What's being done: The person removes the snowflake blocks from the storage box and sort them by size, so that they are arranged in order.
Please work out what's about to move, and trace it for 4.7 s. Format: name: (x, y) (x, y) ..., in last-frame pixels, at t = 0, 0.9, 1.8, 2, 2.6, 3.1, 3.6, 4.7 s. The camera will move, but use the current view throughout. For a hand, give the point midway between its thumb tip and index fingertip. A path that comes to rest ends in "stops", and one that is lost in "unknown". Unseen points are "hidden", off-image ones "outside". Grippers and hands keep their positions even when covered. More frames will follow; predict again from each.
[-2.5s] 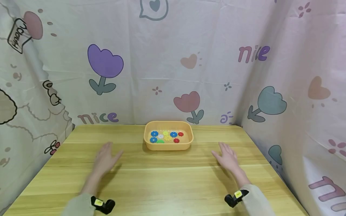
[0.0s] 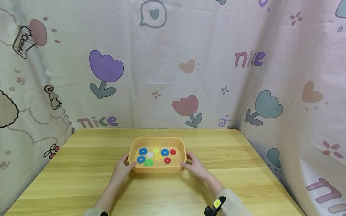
orange plastic storage box: (157, 155) (144, 172) (140, 182) stops
large blue snowflake block: (165, 152) (155, 167) (152, 175) (153, 175) (153, 175) (152, 176) stops
large yellow snowflake block: (157, 157) (146, 173) (143, 181) stops
large green snowflake block: (149, 163) (135, 181) (131, 191) stops
large blue snowflake block: (143, 152) (130, 166) (126, 174) stops
left hand: (128, 159) (110, 178) (105, 186) stops
right hand: (180, 159) (170, 176) (173, 182) (177, 170) (149, 167) (147, 172) (147, 175) (148, 181)

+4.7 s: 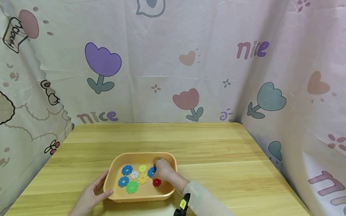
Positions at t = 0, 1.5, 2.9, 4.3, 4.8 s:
large blue snowflake block: (152, 173) (187, 161) (183, 162) stops
right hand: (149, 177) (185, 161) (164, 152) (137, 181) (138, 179)

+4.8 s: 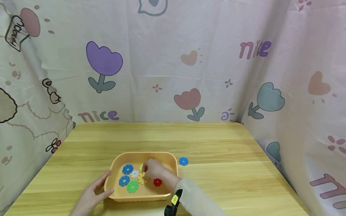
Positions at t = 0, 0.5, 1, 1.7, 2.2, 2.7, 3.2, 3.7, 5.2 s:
large yellow snowflake block: (143, 178) (143, 173) (162, 158) (193, 157) (193, 162) stops
right hand: (139, 178) (138, 172) (159, 158) (192, 156) (192, 162) (193, 161) (181, 152) (151, 159) (127, 189)

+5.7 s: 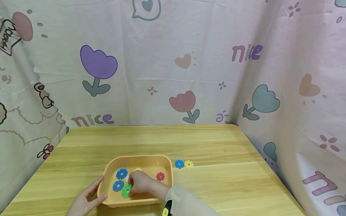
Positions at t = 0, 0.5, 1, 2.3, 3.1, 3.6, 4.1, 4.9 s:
large green snowflake block: (127, 191) (131, 185) (150, 162) (199, 163) stops
right hand: (124, 193) (129, 184) (149, 163) (198, 163) (198, 161) (188, 155) (163, 159) (124, 166)

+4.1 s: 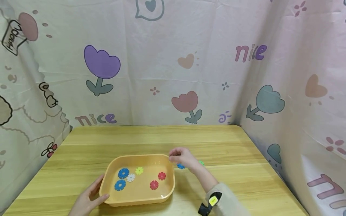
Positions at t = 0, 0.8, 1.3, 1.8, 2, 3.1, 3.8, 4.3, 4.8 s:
large blue snowflake block: (123, 173) (123, 173) (123, 173) (123, 175) (123, 175) (122, 176) (127, 171) (144, 163) (169, 155)
right hand: (165, 159) (125, 165) (115, 170) (118, 174) (117, 176) (120, 177) (124, 170) (142, 162) (168, 155)

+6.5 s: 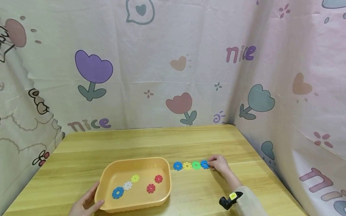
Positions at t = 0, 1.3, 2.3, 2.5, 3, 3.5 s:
right hand: (206, 165) (171, 155) (117, 172) (113, 178) (111, 186) (112, 191)

